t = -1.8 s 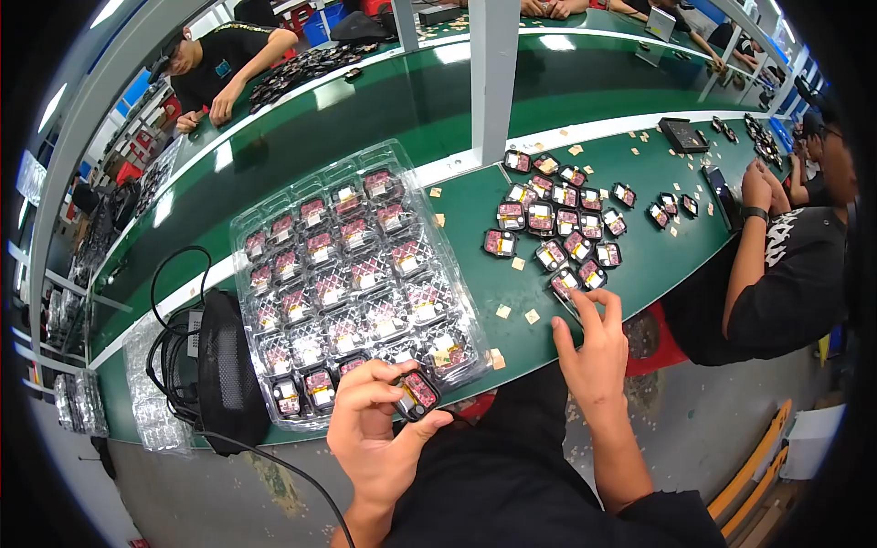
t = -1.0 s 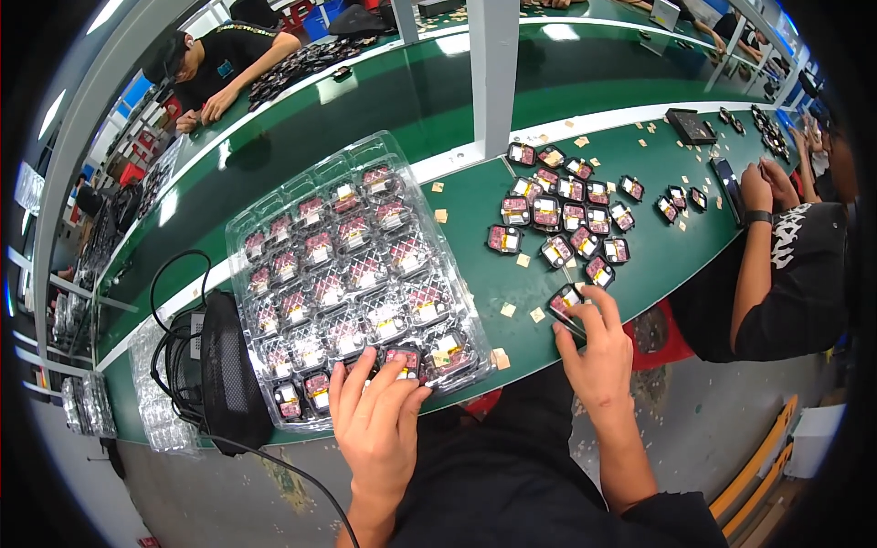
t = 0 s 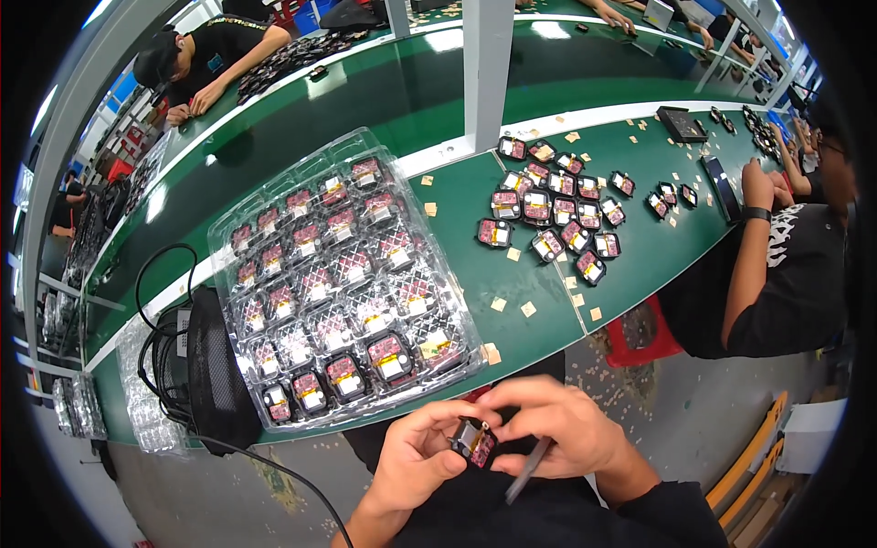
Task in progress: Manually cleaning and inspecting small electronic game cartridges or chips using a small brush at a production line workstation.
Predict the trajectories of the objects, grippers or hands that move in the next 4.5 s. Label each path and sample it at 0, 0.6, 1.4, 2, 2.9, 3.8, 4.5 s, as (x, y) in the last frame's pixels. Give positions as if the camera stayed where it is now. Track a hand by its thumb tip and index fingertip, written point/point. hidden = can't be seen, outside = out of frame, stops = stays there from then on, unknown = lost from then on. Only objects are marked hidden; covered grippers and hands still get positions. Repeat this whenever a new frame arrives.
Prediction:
black module with red circuit board: (474, 441) (467, 428) (465, 423) (473, 423) (472, 424) (438, 338) (433, 340)
black module with red circuit board: (591, 267) (591, 267) (591, 267) (591, 267) (591, 267) (583, 291) (528, 363)
metal tweezers: (528, 470) (488, 409) (487, 406) (491, 407) (489, 410) (584, 306) (572, 389)
left hand: (459, 466)/(479, 406) (458, 456)/(452, 395) (471, 449)/(455, 388) (479, 448)/(456, 385) (473, 447)/(453, 384) (465, 371)/(446, 352) (453, 383)/(436, 361)
right hand: (491, 465)/(503, 430) (509, 409)/(504, 402) (502, 407)/(501, 400) (506, 408)/(504, 403) (506, 413)/(505, 408) (576, 306)/(589, 290) (521, 388)/(552, 355)

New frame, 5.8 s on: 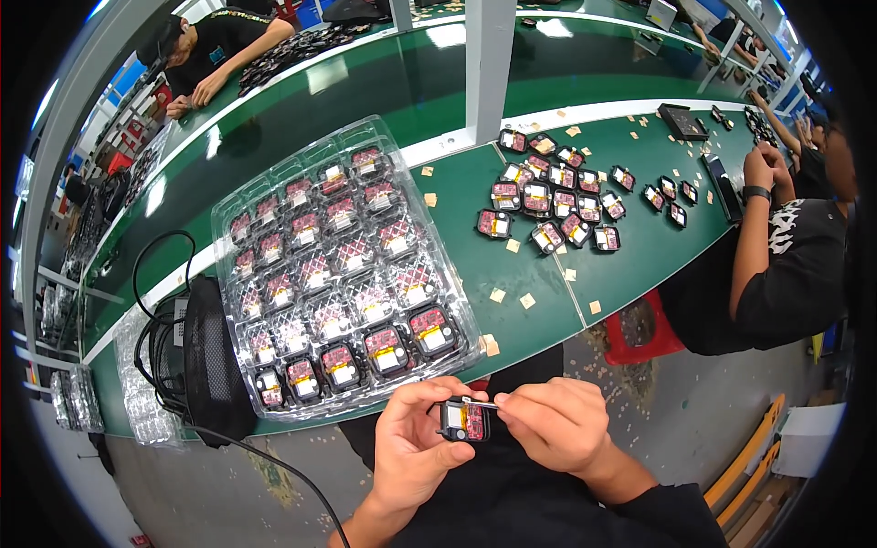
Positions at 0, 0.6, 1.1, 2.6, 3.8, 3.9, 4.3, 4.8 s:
black module with red circuit board: (465, 421) (465, 421) (463, 419) (258, 346) (255, 339) stops
black module with red circuit board: (547, 237) (547, 237) (547, 237) (541, 256) (523, 301) (511, 321) (450, 466) (438, 449)
metal tweezers: (489, 406) (488, 404) (483, 403) (548, 276) (550, 345) (537, 367) (522, 492) (517, 455)
left hand: (473, 457)/(442, 392) (479, 456)/(444, 394) (481, 450)/(443, 396) (277, 368)/(263, 360) (269, 377)/(258, 354) (266, 373)/(248, 348) (411, 447)/(464, 403) (416, 469)/(441, 403)
right hand: (502, 410)/(504, 399) (496, 409)/(500, 397) (493, 408)/(496, 399) (535, 281)/(552, 264) (514, 328)/(542, 301) (504, 348)/(534, 319) (484, 455)/(457, 443) (488, 434)/(480, 384)

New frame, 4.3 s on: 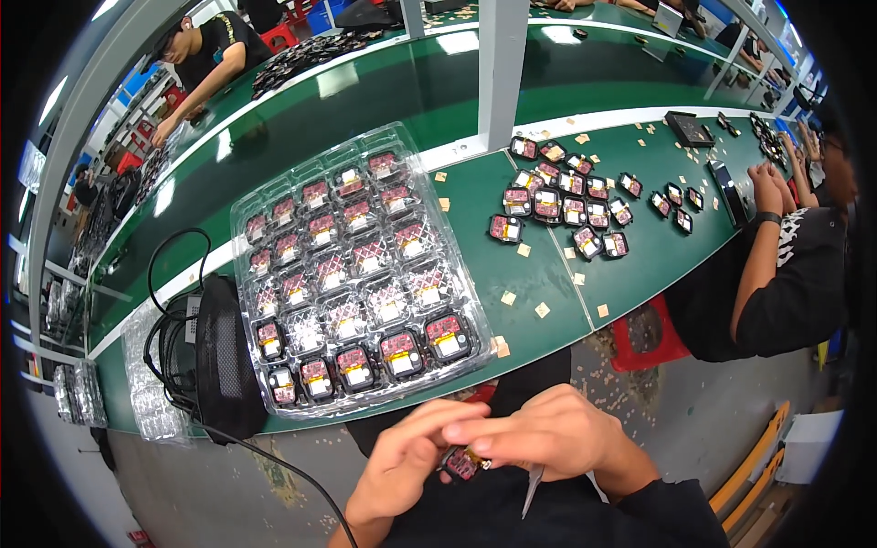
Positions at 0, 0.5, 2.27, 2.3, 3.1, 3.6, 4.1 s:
black module with red circuit board: (463, 462) (451, 446) (448, 423) (447, 423) (292, 353) (301, 326) (302, 329)
black module with red circuit board: (506, 229) (506, 229) (506, 229) (506, 229) (509, 234) (524, 279) (493, 394)
metal tweezers: (532, 489) (527, 454) (476, 409) (476, 408) hidden hidden (535, 402)
left hand: (425, 443)/(475, 402) (428, 466)/(454, 402) (466, 449)/(440, 395) (466, 448)/(438, 394) (311, 363)/(299, 363) (334, 365)/(308, 329) (381, 425)/(358, 390)
right hand: (494, 453)/(470, 440) (499, 433)/(492, 383) (495, 413)/(493, 403) (495, 413)/(493, 404) (507, 285)/(521, 243) (513, 294)/(534, 279) (486, 420)/(507, 378)

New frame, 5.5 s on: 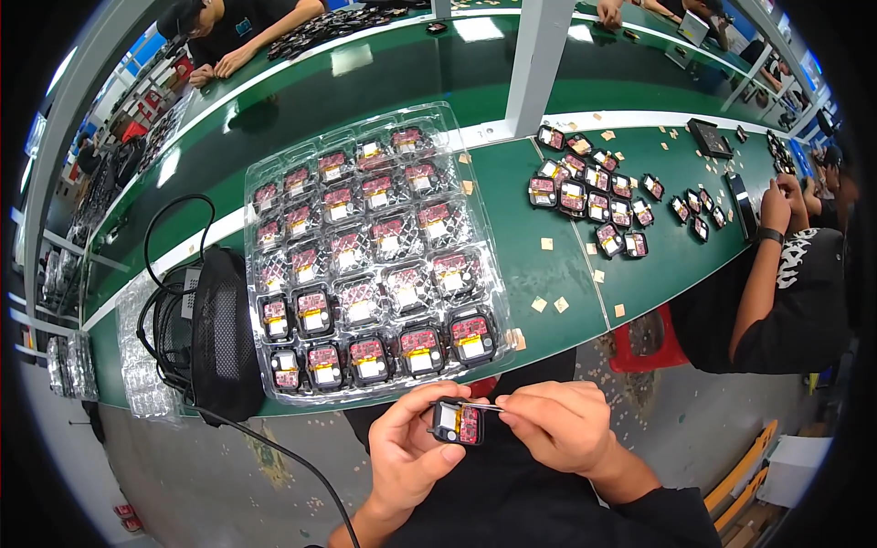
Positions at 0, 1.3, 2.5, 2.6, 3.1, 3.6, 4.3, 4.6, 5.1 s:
black module with red circuit board: (458, 422) (350, 327) (357, 296) (357, 296) (363, 311) stops
black module with red circuit board: (608, 240) (600, 255) (543, 354) (533, 363) (498, 456) (477, 435) (478, 425) (481, 429) (478, 422)
metal tweezers: (486, 407) hidden (576, 396) (568, 402) (550, 485) (529, 386) (496, 406) stops
left hand: (460, 448)/(447, 383) (368, 351)/(356, 343) (378, 348)/(358, 298) (378, 349)/(359, 299) (468, 443)/(489, 395) (461, 458)/(468, 394) (486, 459)/(465, 390) (484, 460)/(467, 395) (485, 451)/(464, 383)
right hand: (501, 414)/(506, 403) (597, 275)/(612, 261) (530, 376)/(561, 340) (516, 393)/(547, 355) (510, 449)/(506, 439) (507, 419)/(519, 364) (516, 407)/(515, 404) stops

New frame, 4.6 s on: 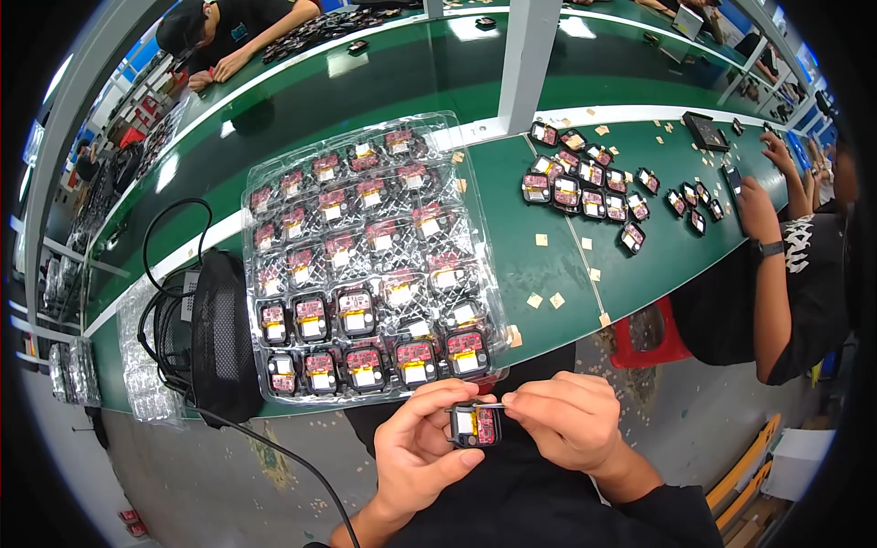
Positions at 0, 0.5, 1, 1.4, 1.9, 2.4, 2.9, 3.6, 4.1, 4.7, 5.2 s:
black module with red circuit board: (476, 425) (472, 418) (476, 409) (453, 397) (406, 298) stops
black module with red circuit board: (630, 238) (630, 238) (630, 238) (630, 238) (617, 265) (535, 385) (493, 425) (487, 413) stops
metal tweezers: (493, 406) (494, 401) (490, 395) (594, 308) (621, 282) (574, 409) (548, 404) (511, 397) stops
left hand: (481, 457)/(462, 391) (482, 447)/(459, 379) (482, 438)/(460, 375) (468, 426)/(429, 381) (424, 343)/(412, 319) (478, 406)/(465, 355) (491, 447)/(513, 401) (487, 441)/(470, 375) (494, 446)/(469, 377) stops
right hand: (508, 408)/(513, 399) (510, 403)/(514, 395) (518, 401)/(507, 388) (577, 312)/(594, 287) (601, 285)/(622, 271) (534, 395)/(557, 367) (532, 410)/(524, 375) (535, 401)/(535, 393) (534, 403)/(536, 392) (527, 406)/(530, 393) (523, 399)/(526, 393)

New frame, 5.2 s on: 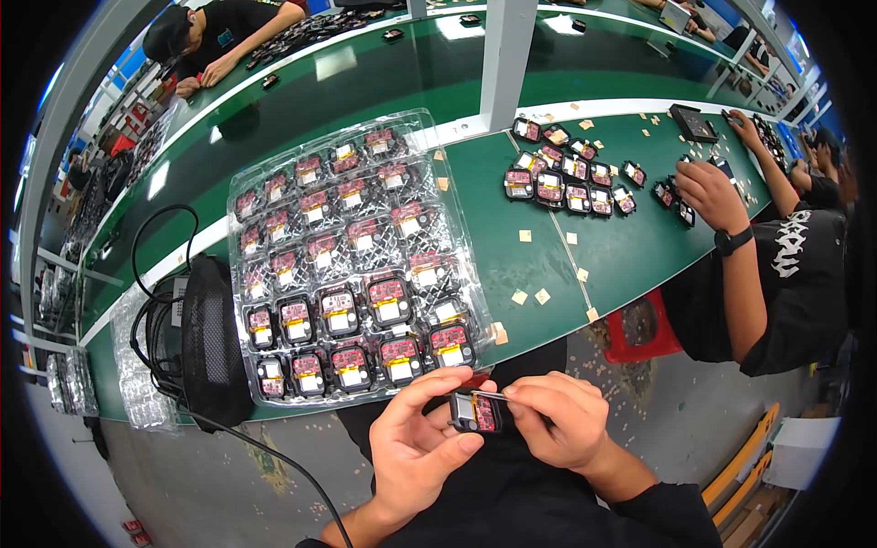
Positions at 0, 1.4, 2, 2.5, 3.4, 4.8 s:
black module with red circuit board: (476, 412) (477, 409) (480, 407) (440, 335) (438, 287) (437, 278)
black module with red circuit board: (548, 188) (548, 188) (548, 188) (548, 188) (549, 247) (498, 403)
black module with red circuit board: hidden hidden hidden hidden (556, 228) (562, 247)
metal tweezers: (495, 396) (498, 394) (492, 393) (562, 277) (552, 250) (533, 435)
left hand: (481, 440)/(455, 377) (486, 440)/(458, 376) (487, 436)/(459, 377) (455, 364)/(437, 348) (451, 337)/(454, 306) (482, 438)/(456, 360)
right hand: (510, 396)/(512, 391) (516, 399)/(519, 391) (518, 402)/(515, 392) (553, 291)/(560, 264) (541, 262)/(558, 248) (495, 443)/(506, 352)

